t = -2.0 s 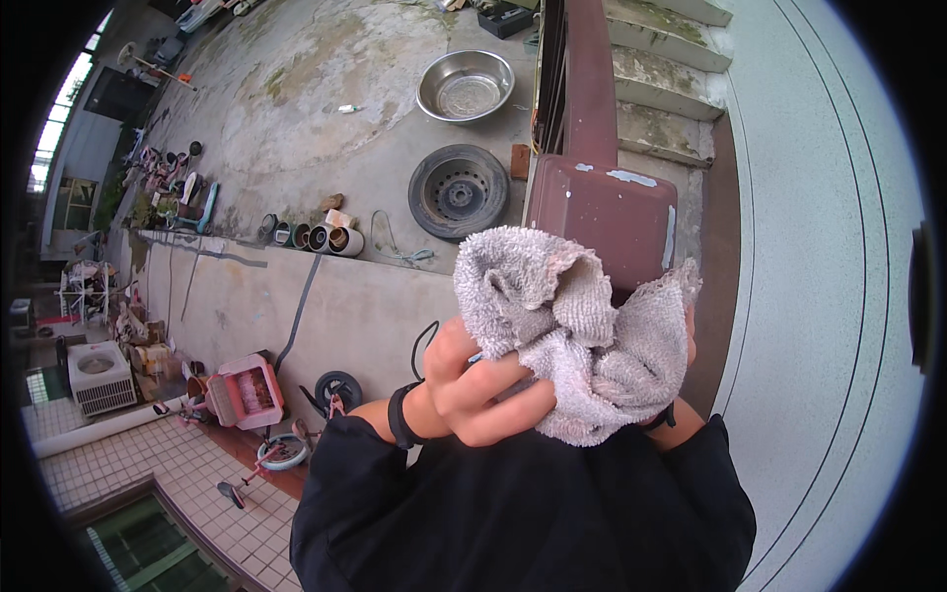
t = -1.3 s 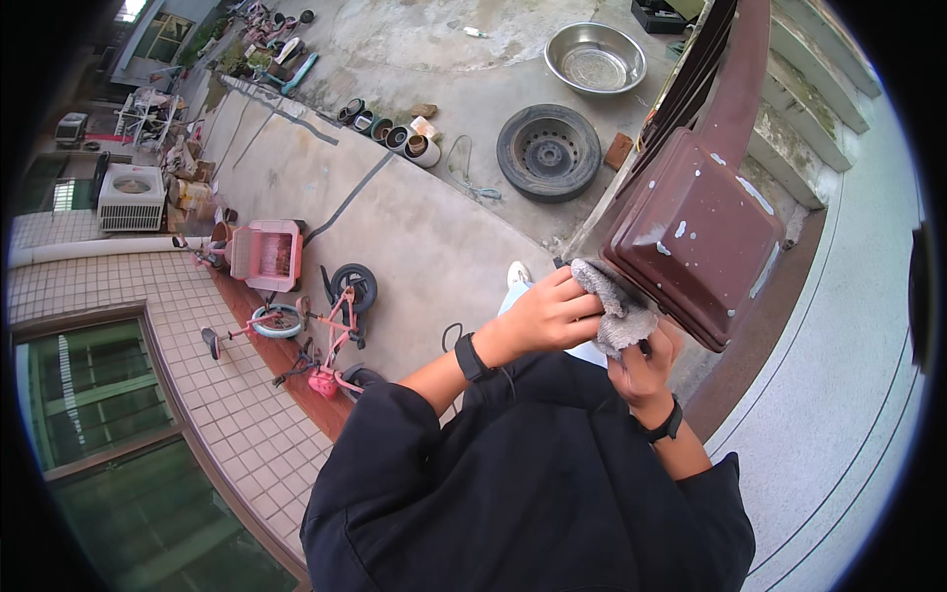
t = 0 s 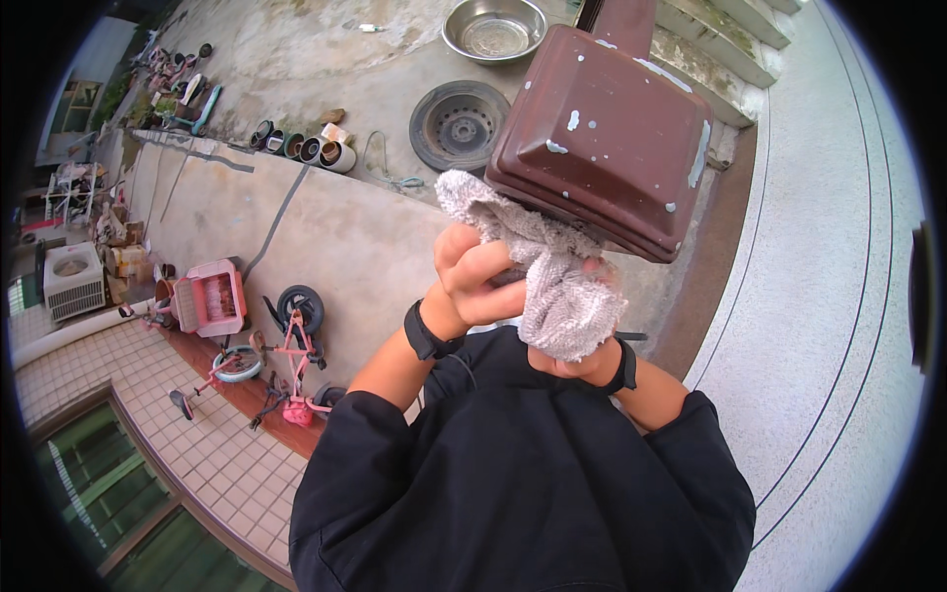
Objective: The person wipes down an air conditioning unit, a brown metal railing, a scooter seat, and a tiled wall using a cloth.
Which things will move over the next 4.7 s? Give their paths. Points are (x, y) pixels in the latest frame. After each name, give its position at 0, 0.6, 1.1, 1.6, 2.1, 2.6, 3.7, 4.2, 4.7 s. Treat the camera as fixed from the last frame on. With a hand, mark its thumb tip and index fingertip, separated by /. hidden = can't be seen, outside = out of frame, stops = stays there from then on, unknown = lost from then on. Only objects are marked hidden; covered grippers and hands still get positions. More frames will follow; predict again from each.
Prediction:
light gray cloth: (547, 271) (576, 266) (632, 276) (687, 289) (667, 232) (588, 214) (604, 163) (610, 194) (612, 222)
left hand: (540, 270)/(552, 269) (545, 274)/(557, 274) (585, 297)/(603, 287) (628, 327)/(656, 316) (628, 296)/(660, 225) (589, 264)/(606, 202) (592, 289)/(636, 198) (612, 295)/(659, 210) (573, 325)/(612, 260)
right hand: (527, 315)/(519, 310) (563, 296)/(562, 279) (606, 298)/(632, 274) (649, 322)/(700, 297) (606, 315)/(626, 279) (561, 294)/(562, 261) (525, 251)/(539, 212) (525, 282)/(529, 251) (509, 302)/(500, 275)

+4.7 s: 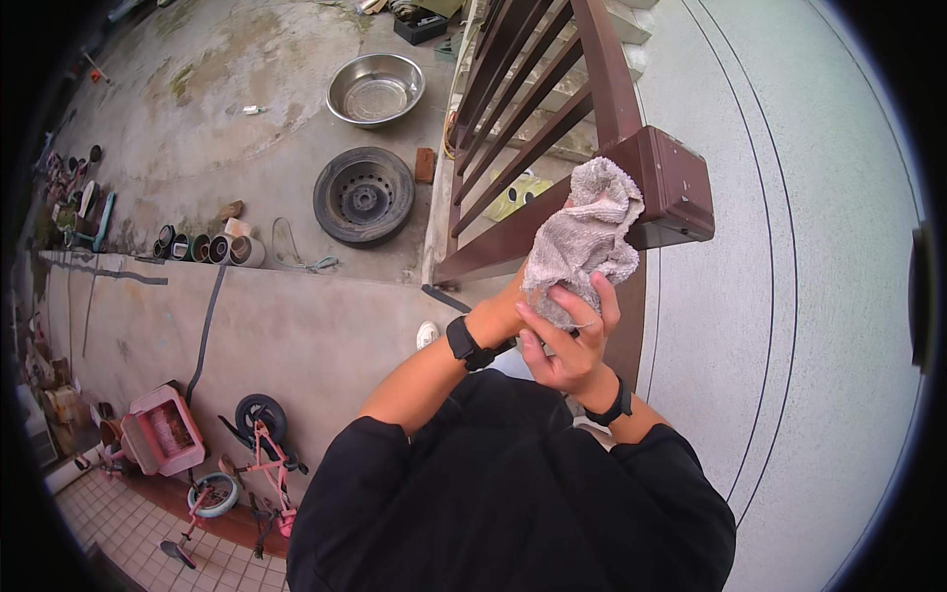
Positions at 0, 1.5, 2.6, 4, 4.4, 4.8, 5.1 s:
light gray cloth: (584, 237) (557, 228) (501, 243) (489, 281) (481, 303) (490, 206) (483, 245)
left hand: (575, 327)/(589, 266) (591, 393)/(621, 333) (573, 391)/(537, 312) (556, 370)/(544, 326) (554, 383)/(546, 348) (559, 319)/(545, 267) (520, 337)/(517, 289)
right hand: (523, 327)/(515, 306) (579, 343)/(576, 247) (546, 360)/(531, 263) (548, 369)/(534, 292) (517, 379)/(503, 327) (503, 298)/(480, 228) (480, 308)/(468, 252)

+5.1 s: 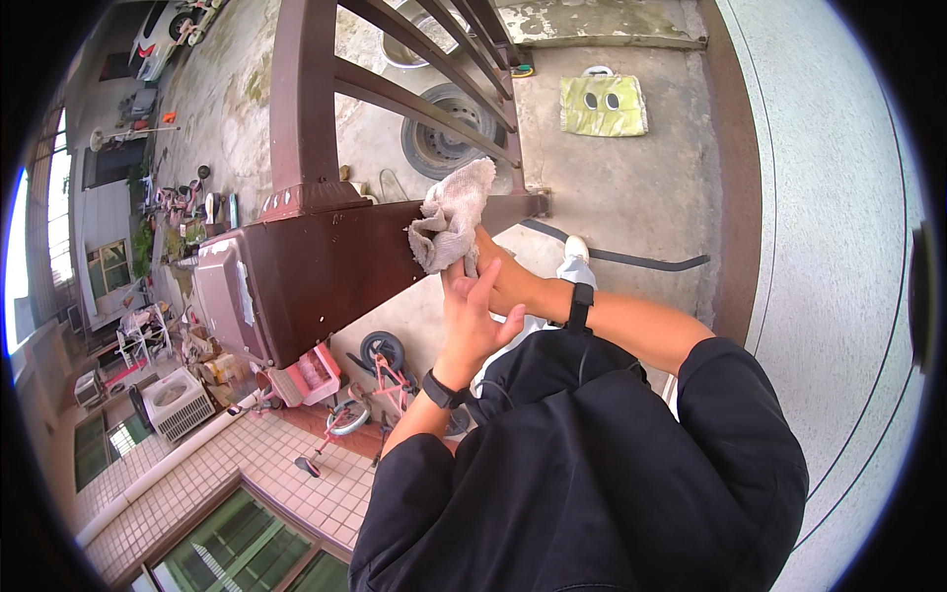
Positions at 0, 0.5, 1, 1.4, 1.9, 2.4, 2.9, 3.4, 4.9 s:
light gray cloth: (451, 218) (423, 216) (439, 231) (235, 307) (249, 300) (288, 275) (286, 258) (292, 253) (420, 376)
left hand: (521, 305)/(494, 261) (521, 317)/(479, 269) (540, 377)/(510, 325) (351, 445)/(245, 339) (392, 384)/(261, 326) (362, 350)/(248, 255) (268, 335)/(241, 228) (316, 399)/(247, 317) (508, 387)/(397, 384)
right hand: (447, 288)/(435, 229) (435, 304)/(419, 230) (461, 346)/(420, 269) (324, 362)/(264, 286) (316, 313)/(289, 289) (315, 296)/(283, 246) (266, 260)/(280, 205) (313, 320)/(266, 308) (432, 384)/(380, 369)

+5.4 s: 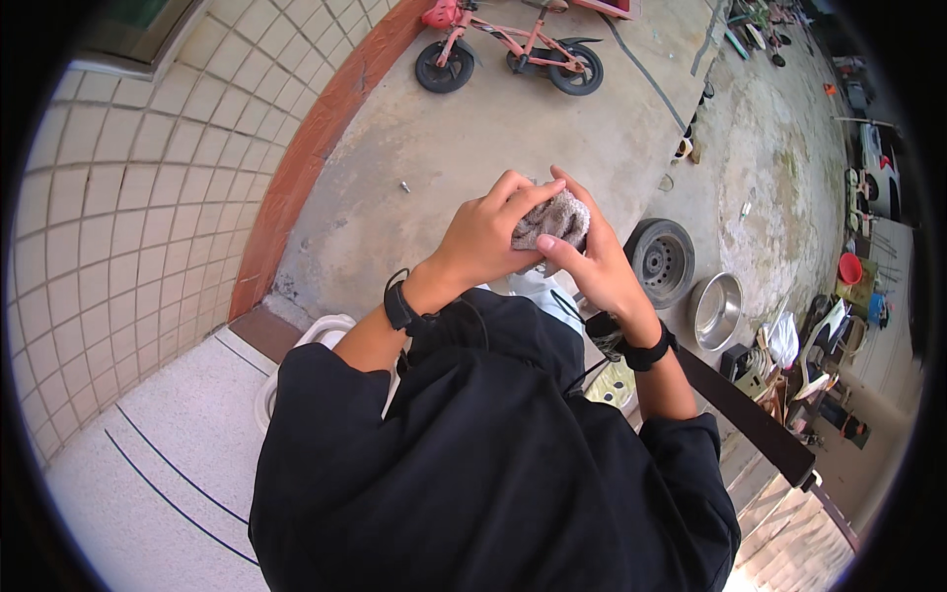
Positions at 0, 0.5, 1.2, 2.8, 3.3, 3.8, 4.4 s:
light gray cloth: (552, 222) (325, 157) (93, 176) (127, 275) (97, 98) (167, 53) (107, 54)
left hand: (540, 248)/(560, 189) (330, 181)/(285, 133) (124, 206)/(83, 219) (139, 295)/(120, 302) (104, 150)/(72, 140) (163, 94)/(142, 67) (118, 88)/(87, 78)
right hand: (541, 244)/(556, 179) (347, 197)/(314, 141) (125, 191)/(87, 185) (135, 284)/(112, 300) (111, 127)/(95, 99) (187, 71)/(186, 35) unknown

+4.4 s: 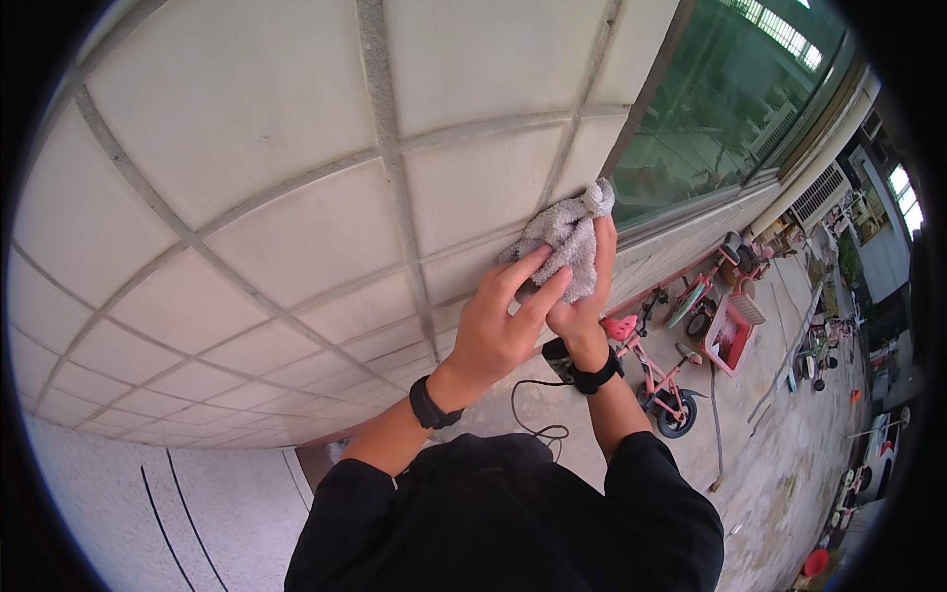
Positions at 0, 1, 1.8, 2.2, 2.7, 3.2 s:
light gray cloth: (564, 244) (324, 360) (412, 333) (388, 368) (394, 314) (462, 353)
left hand: (541, 303)/(565, 271) (349, 399)/(313, 392) (412, 355)/(369, 333) (382, 381)/(356, 350) (393, 318)/(350, 290) (450, 376)/(452, 336)
right hand: (542, 267)/(586, 215) (337, 365)/(311, 350) (445, 349)/(415, 337) (416, 348)/(394, 346) (429, 311)/(401, 283) (475, 341)/(472, 323)

